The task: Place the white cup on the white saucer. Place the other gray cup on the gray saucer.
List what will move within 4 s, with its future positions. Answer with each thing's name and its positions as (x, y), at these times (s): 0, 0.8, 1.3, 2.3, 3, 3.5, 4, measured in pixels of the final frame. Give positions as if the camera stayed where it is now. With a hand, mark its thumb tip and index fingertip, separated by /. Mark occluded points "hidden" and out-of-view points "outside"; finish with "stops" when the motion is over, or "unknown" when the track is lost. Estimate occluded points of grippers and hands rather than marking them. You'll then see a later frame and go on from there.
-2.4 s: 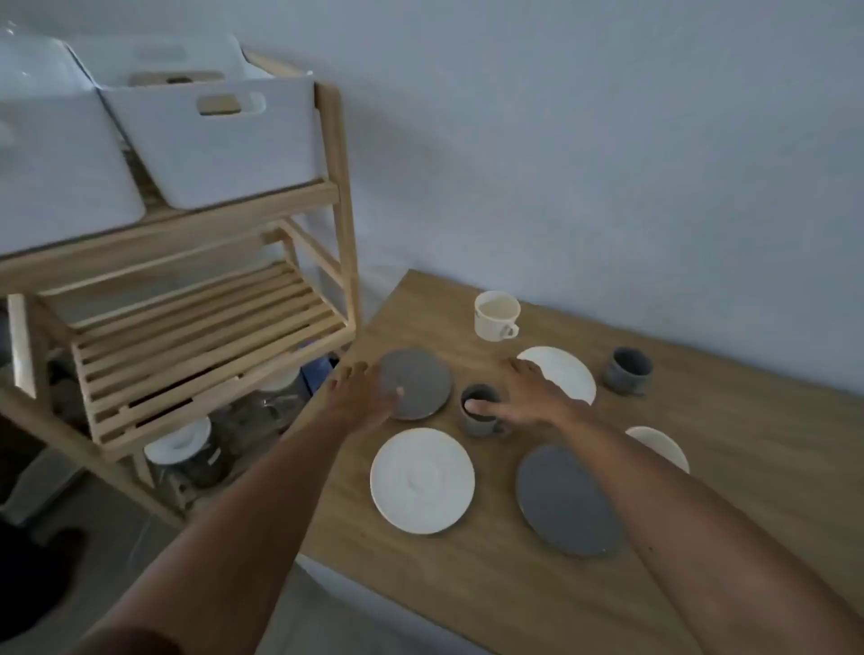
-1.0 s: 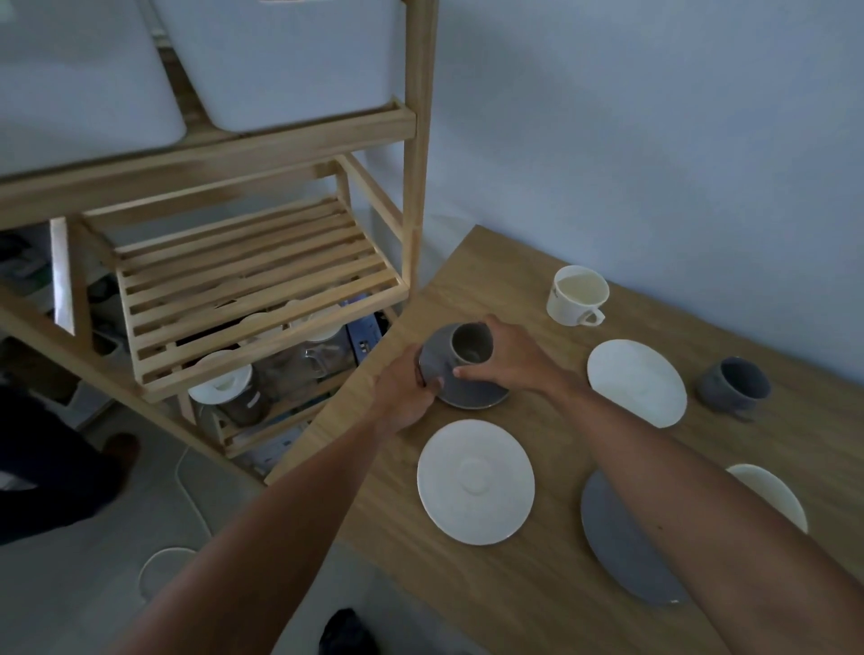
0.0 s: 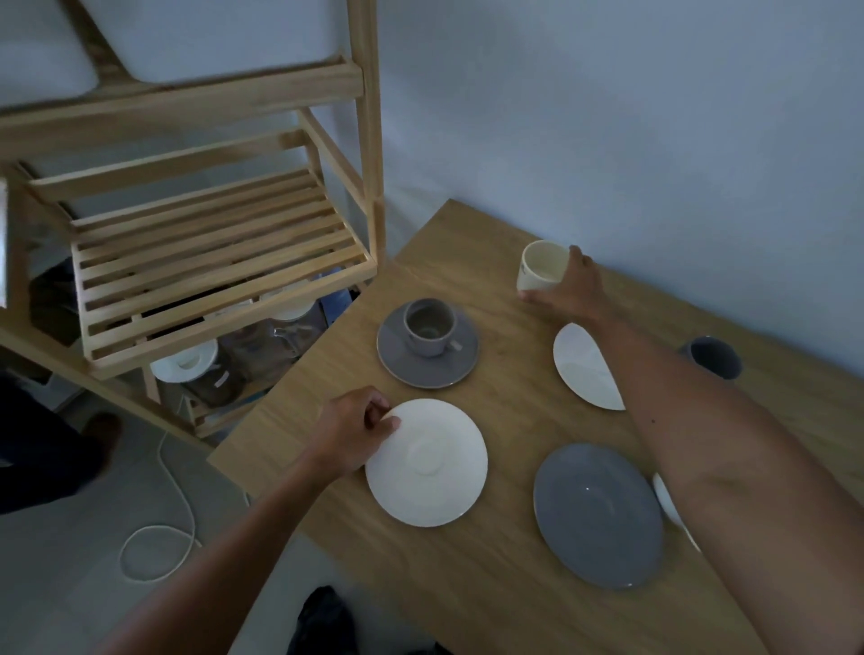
wide white cup: (543, 269) (521, 361) (440, 440) (431, 439) stops
gray cup: (711, 359) (711, 359) (711, 359) (711, 359) (707, 363) (728, 363) (658, 482)
left hand: (397, 417)/(388, 411) (397, 420)/(383, 421) (394, 422)/(382, 419) (451, 365)/(438, 358) (583, 451)/(579, 443) (577, 451)/(574, 448) (576, 452)/(569, 445)
right hand: (517, 295)/(566, 255) (489, 389)/(538, 331) (409, 477)/(456, 405) (519, 452)/(584, 368) (681, 383)/(743, 350) (699, 386)/(735, 353) (627, 518)/(666, 458)

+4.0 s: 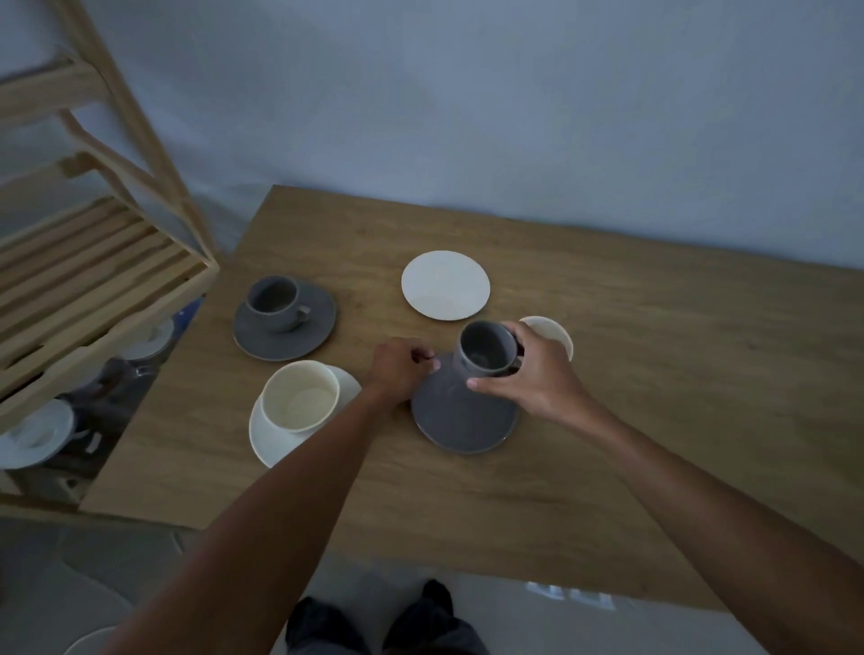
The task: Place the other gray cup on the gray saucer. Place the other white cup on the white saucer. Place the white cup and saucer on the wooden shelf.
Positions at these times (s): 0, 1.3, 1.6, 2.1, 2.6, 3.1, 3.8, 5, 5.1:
gray cup: (486, 351) (468, 384) stops
white cup: (547, 338) (534, 348) (532, 340) (457, 257) (447, 263) (450, 266) (448, 252) (78, 242) (70, 254)
small white saucer: (445, 285) (445, 285) (445, 285) (445, 285) (445, 285) (445, 285) (445, 272) (90, 270) (81, 279)
left hand: (437, 361)/(433, 358) (423, 306)/(399, 291) (422, 295)/(399, 276) (421, 294)/(408, 279) (420, 297)/(407, 279) (424, 292)/(411, 269) (420, 278)/(404, 252) (65, 295)/(37, 273) (60, 305)/(37, 285)
right hand: (467, 385)/(485, 331) (514, 378)/(550, 308) (515, 368)/(537, 309) (443, 281)/(459, 235) (434, 286)/(450, 246) (485, 282)/(495, 267) (470, 286)/(480, 252) (132, 271)/(146, 234) (117, 280)/(131, 246)

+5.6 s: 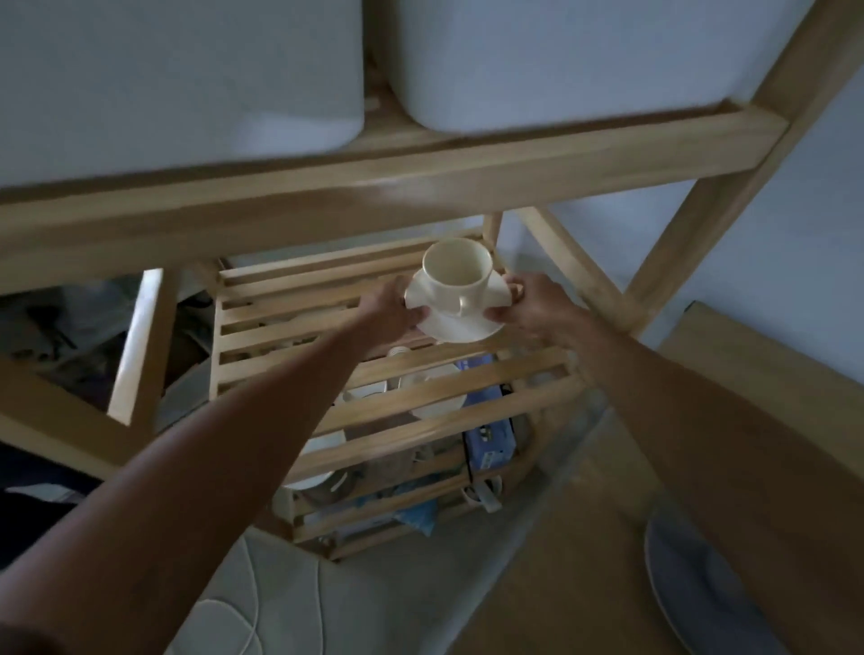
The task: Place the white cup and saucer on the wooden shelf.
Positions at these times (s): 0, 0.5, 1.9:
white cup: (456, 274) (450, 244) (549, 314)
small white saucer: (458, 303) (451, 271) (550, 356)
left hand: (428, 313)/(420, 288) (428, 276)/(417, 259) (764, 477)/(664, 341)
right hand: (486, 317)/(497, 289) (476, 278)/(489, 260) outside

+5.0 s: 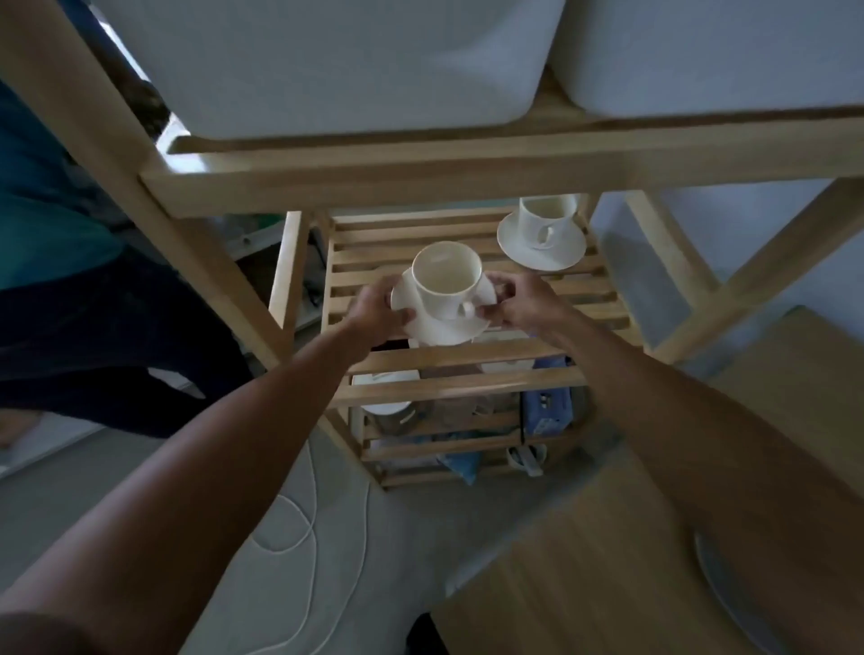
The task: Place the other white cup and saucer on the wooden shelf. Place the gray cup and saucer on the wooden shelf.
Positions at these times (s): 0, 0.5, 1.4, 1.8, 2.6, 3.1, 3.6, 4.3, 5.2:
small gray cup: (836, 574) (836, 574) (836, 574) (836, 574) (836, 574) (836, 574) (825, 566) (701, 410) (566, 292)
gray saucer: (729, 587) (729, 587) (729, 587) (729, 587) (729, 587) (729, 587) (779, 570) (675, 434) (561, 314)
wide white cup: (447, 278) (420, 233) stops
large white saucer: (443, 303) (418, 258) (415, 252) stops
left hand: (414, 312)/(408, 278) (394, 264)/(376, 237) (391, 268)/(368, 243) (449, 307)/(418, 258) (809, 474)/(775, 378) (725, 528)/(712, 455) (736, 552)/(722, 484) (629, 418)/(637, 377) (527, 305)/(531, 276)
right hand: (477, 315)/(479, 276) (452, 263)/(447, 242) (457, 282)/(474, 234) (532, 346)/(562, 253) outside outside (849, 637)/(857, 558) (729, 468)/(746, 400) (589, 326)/(597, 294)

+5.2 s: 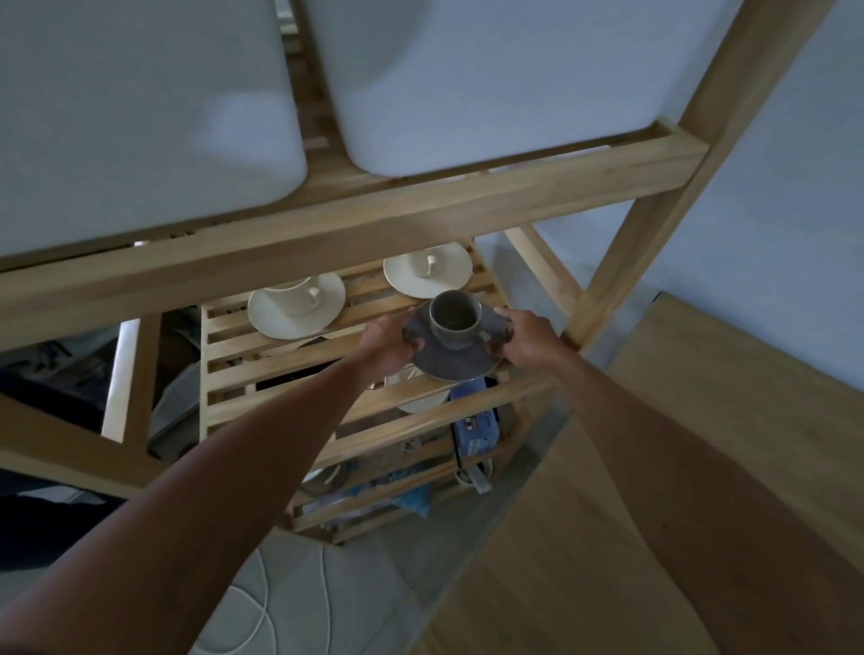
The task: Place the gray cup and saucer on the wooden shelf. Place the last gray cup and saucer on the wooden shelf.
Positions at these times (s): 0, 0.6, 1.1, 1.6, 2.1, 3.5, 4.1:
gray cup: outside outside outside outside outside outside (483, 459)
large gray saucer: outside outside outside outside outside outside (471, 463)
left hand: (419, 340)/(420, 309) (413, 347)/(402, 309) (488, 465)/(459, 380) outside outside outside (438, 508)/(419, 423)
right hand: (484, 348)/(488, 314) (487, 356)/(497, 324) (586, 486)/(597, 416) outside outside outside (517, 535)/(520, 441)

